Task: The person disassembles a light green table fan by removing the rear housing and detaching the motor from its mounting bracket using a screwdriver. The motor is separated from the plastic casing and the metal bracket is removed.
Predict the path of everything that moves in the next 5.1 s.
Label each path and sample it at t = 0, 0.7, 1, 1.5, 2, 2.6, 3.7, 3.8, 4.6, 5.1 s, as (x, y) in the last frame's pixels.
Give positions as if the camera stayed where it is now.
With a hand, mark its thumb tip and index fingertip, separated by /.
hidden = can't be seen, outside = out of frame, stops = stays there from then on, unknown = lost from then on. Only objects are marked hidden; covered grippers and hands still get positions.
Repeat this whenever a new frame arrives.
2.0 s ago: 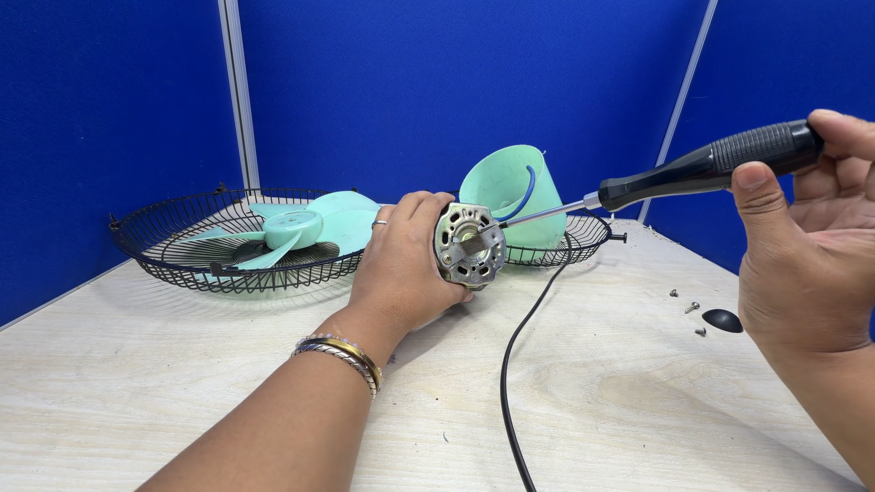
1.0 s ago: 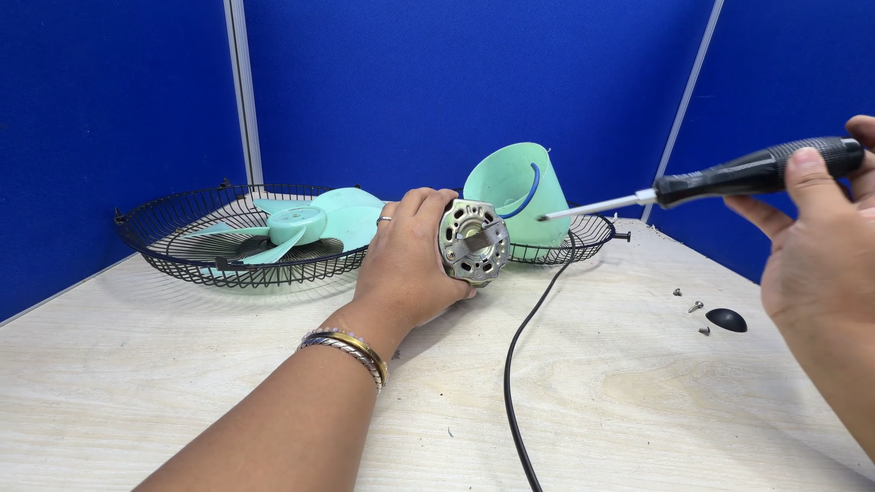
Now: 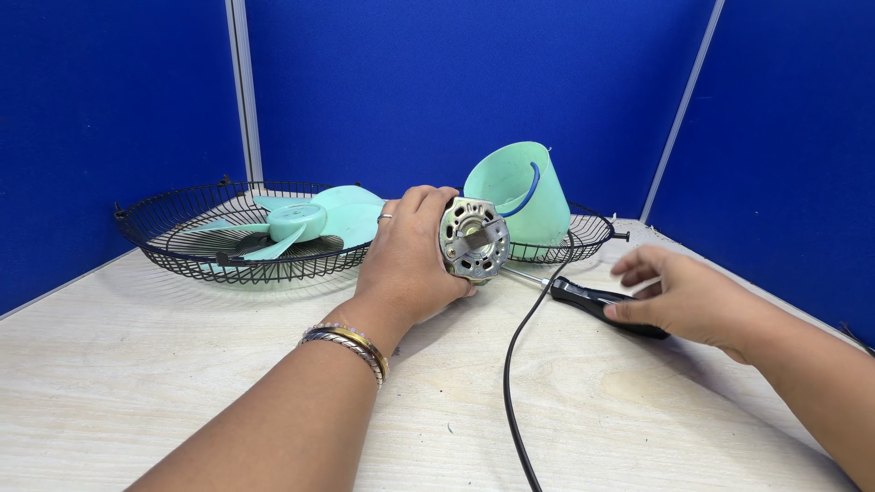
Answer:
black-handled screwdriver: (596, 302) (582, 302) (582, 302) (582, 302) (582, 302) (582, 302) (591, 305) (594, 303) (630, 275) (613, 270)
round metal fan motor: (472, 239) (475, 241) (475, 240) (475, 239) (474, 242) (472, 240) (472, 238) (471, 240) (477, 245) (457, 228)
bent metal bracket: (477, 239) (477, 239) (477, 239) (477, 239) (477, 239) (477, 239) (476, 241) (476, 240) (504, 248) (482, 225)
small metal screw: (498, 219) (504, 218) (503, 219) hidden hidden hidden hidden hidden (702, 322) (702, 322)
left hand: (479, 301)/(459, 195) (480, 303)/(460, 192) (482, 299)/(461, 198) (483, 298)/(461, 198) (485, 301)/(462, 194) (478, 301)/(456, 200) (469, 295)/(451, 190) (470, 293)/(452, 194) (484, 309)/(471, 191) (475, 285)/(436, 186)
right hand: (600, 307)/(611, 279) (508, 234)/(510, 223) (508, 229)/(508, 225) (504, 229)/(509, 225) (505, 237)/(504, 223) (642, 268)/(647, 269) (582, 319)/(589, 291) (598, 315)/(600, 294) (653, 280)/(632, 265) (630, 275)/(612, 259)

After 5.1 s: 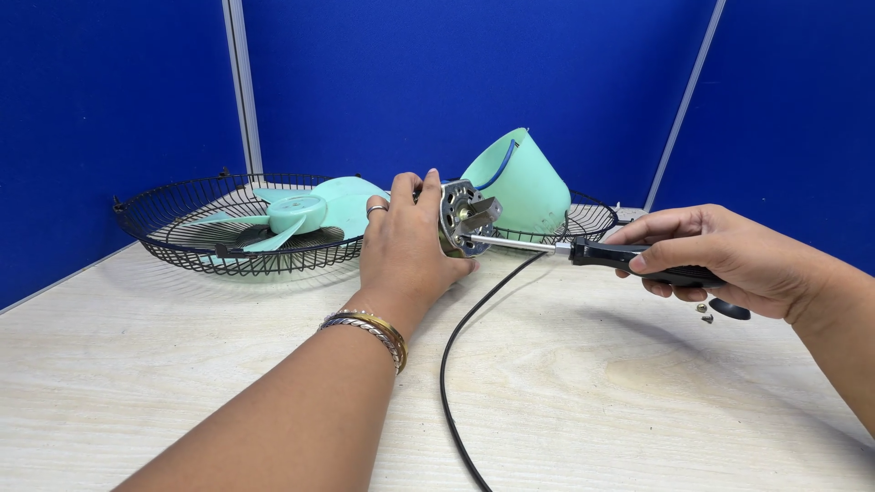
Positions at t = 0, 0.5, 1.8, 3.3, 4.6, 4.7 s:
black-handled screwdriver: (612, 256) (611, 253) (629, 194) (623, 180) (613, 169) (613, 167)
bent metal bracket: (481, 215) (481, 214) (490, 257) stops
left hand: (476, 276)/(435, 177) (462, 274)/(440, 181) (458, 273)/(441, 185) (457, 272)/(438, 183) (474, 266)/(443, 180) (473, 263)/(442, 179)
right hand: (631, 264)/(613, 248) (633, 266)/(620, 248) (662, 201)/(694, 145) (703, 165)/(749, 102) (690, 157)/(735, 90) (686, 148)/(707, 100)

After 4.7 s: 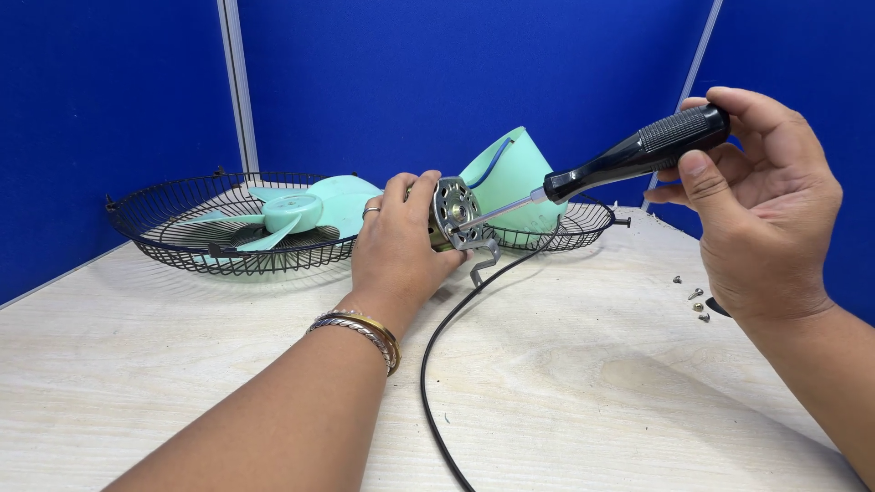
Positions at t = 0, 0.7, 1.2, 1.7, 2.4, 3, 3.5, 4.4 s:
right hand: (683, 148)/(704, 100) (674, 153)/(695, 105) (680, 155)/(692, 95) (681, 153)/(708, 104) (683, 156)/(684, 116) (675, 161)/(691, 108) (677, 163)/(716, 106) (661, 169)/(700, 117)

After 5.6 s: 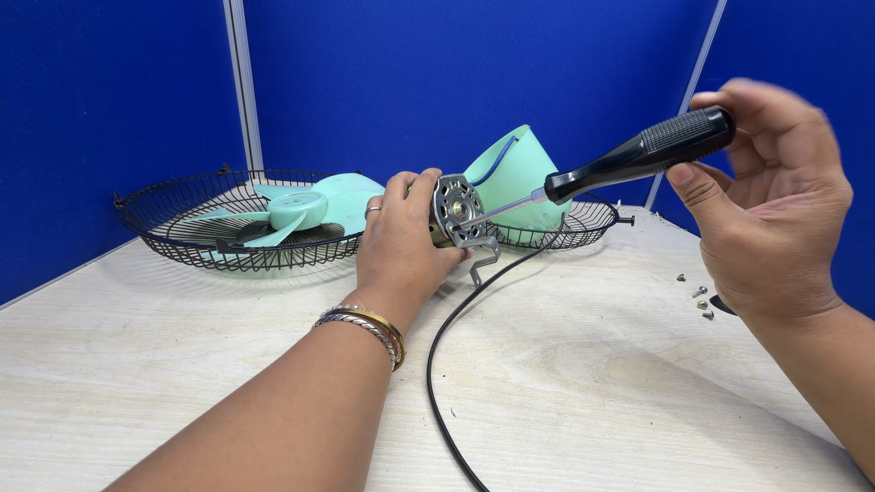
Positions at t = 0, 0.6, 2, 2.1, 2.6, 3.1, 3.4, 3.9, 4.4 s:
right hand: (668, 162)/(713, 101) (674, 161)/(720, 113) (687, 136)/(684, 123) (698, 150)/(718, 91) (692, 146)/(696, 124) (685, 160)/(688, 116) (687, 146)/(679, 138) (695, 157)/(722, 133) (684, 164)/(683, 147)

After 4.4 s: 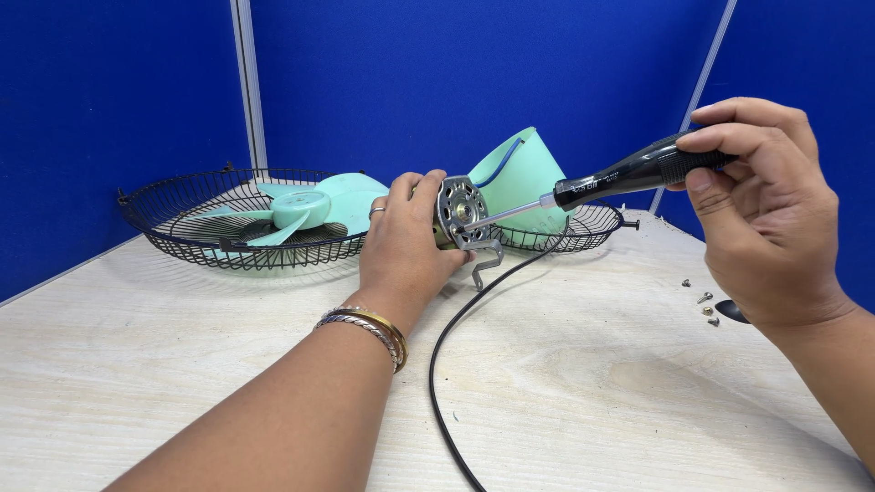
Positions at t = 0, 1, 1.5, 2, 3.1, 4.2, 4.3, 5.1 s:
black-handled screwdriver: (619, 178) (622, 182) (622, 182) (624, 196) (622, 199) (638, 194) (641, 194) (808, 256)
small metal screw: (465, 228) (466, 229) (468, 229) (468, 228) (469, 229) (489, 232) (494, 230) (644, 292)
right hand: (688, 171)/(688, 154) (687, 183)/(705, 142) (677, 181)/(697, 136) (673, 192)/(682, 149) (663, 212)/(660, 157) (684, 201)/(680, 163) (689, 200)/(685, 162) (794, 258)/(784, 232)

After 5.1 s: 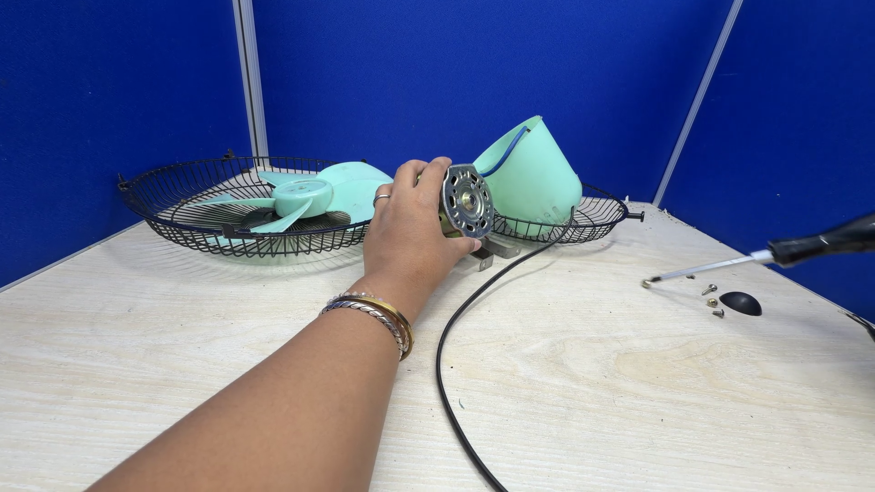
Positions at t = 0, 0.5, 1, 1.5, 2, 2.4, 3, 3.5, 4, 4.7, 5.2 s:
black-handled screwdriver: (813, 246) (826, 280) (778, 315) (682, 285) (679, 271) (720, 217) (614, 284) (543, 310) stops
bent metal bracket: (498, 249) (498, 249) (498, 249) (498, 249) (498, 249) (498, 249) (498, 249) (498, 249) (487, 255) (596, 189) (680, 278)
right hand: (800, 247)/(790, 221) (794, 318)/(779, 294) (775, 345)/(754, 316) (651, 294)/(634, 284) (668, 277)/(633, 252) (710, 225)/(689, 215) (582, 389)/(527, 388) (557, 301)/(512, 294) (488, 266)/(489, 265) (604, 203)/(605, 201) (622, 234)/(647, 209)

